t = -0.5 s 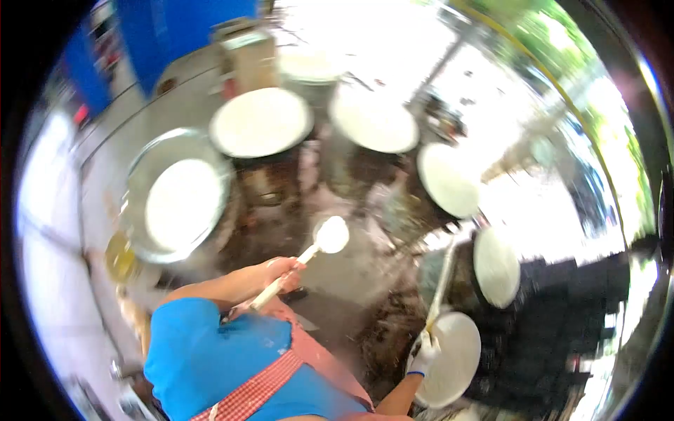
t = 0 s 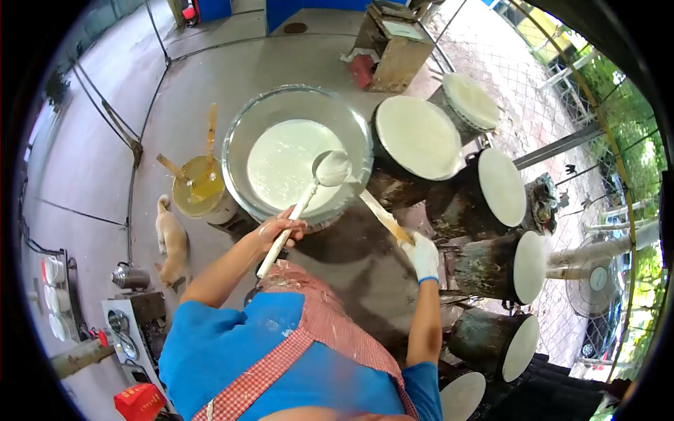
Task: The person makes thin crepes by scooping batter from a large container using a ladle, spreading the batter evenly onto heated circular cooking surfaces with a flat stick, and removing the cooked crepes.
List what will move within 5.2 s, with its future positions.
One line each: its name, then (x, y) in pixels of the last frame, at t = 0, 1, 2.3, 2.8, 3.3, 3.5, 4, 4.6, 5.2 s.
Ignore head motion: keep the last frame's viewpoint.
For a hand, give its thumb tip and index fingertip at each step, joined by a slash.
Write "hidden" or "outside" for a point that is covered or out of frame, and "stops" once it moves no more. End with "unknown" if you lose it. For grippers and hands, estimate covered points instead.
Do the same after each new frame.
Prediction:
metal ladle with pale handle: (302, 205) (266, 125) (360, 351) outside outside outside (384, 413) (380, 402) (361, 374)
flat wooden spreading stick: (383, 217) (322, 182) (330, 382) outside outside outside outside outside outside
left hand: (300, 218)/(304, 208) (264, 126)/(267, 134) (362, 346)/(357, 352) outside outside outside (378, 398)/(389, 411) (365, 396)/(382, 399) (347, 370)/(367, 372)
right hand: (399, 242)/(408, 237) (328, 226)/(344, 225) (283, 403)/(291, 403) outside outside outside outside outside outside

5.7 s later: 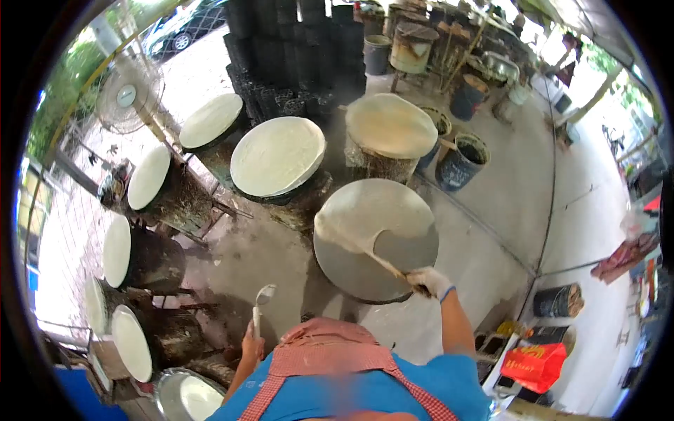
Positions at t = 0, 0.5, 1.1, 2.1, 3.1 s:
metal ladle with pale handle: (257, 319) (254, 327) (237, 323) (216, 342) (264, 337)
flat wooden spreading stick: (371, 256) (380, 272) (414, 333) (352, 304) (427, 265)
left hand: (260, 340)/(251, 319) (257, 348)/(248, 328) (236, 339)/(234, 318) (212, 355)/(225, 345) (260, 349)/(264, 348)
right hand: (410, 274)/(406, 271) (424, 278)/(418, 276) (427, 367)/(430, 359) (345, 328)/(353, 325) (420, 298)/(425, 293)

